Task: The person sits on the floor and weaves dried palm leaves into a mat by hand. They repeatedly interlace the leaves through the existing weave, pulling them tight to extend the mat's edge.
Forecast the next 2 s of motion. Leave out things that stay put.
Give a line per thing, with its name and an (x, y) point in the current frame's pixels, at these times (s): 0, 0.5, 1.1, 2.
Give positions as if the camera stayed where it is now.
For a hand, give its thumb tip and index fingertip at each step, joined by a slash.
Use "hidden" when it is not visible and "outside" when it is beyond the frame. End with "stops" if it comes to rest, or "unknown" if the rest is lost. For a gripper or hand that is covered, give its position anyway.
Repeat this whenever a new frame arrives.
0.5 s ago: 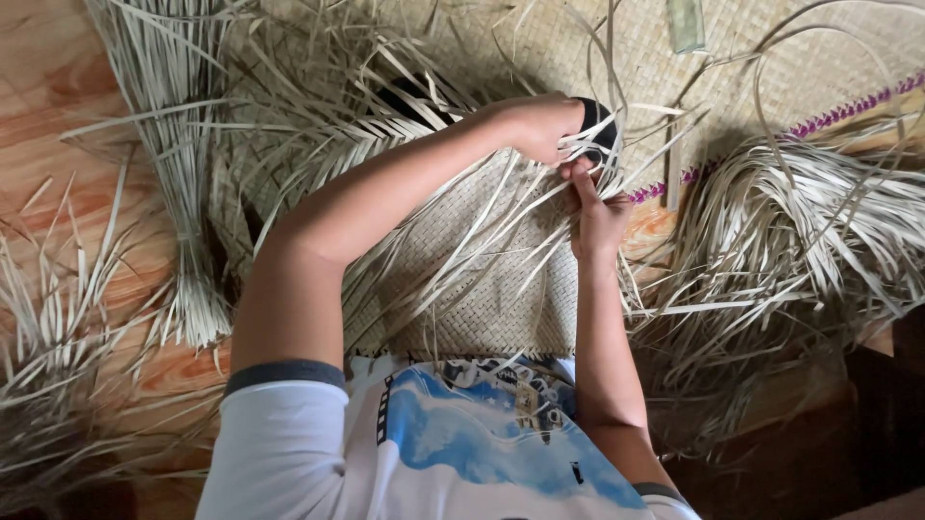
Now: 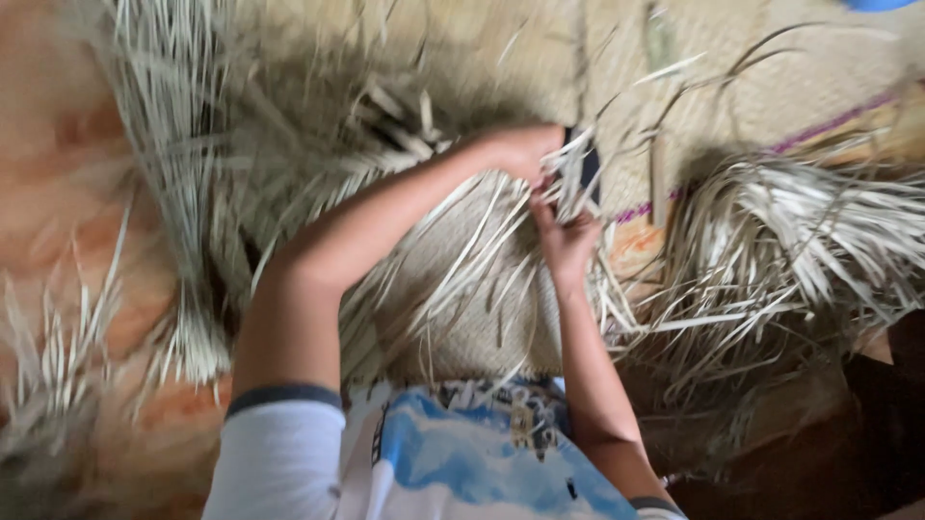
left hand: (548, 188)/(551, 161) (532, 176)/(541, 166) (534, 190)/(541, 165) (520, 176)/(512, 176)
right hand: (530, 187)/(537, 190) (526, 195)/(531, 205) (527, 200)/(522, 212) (537, 185)/(529, 196)

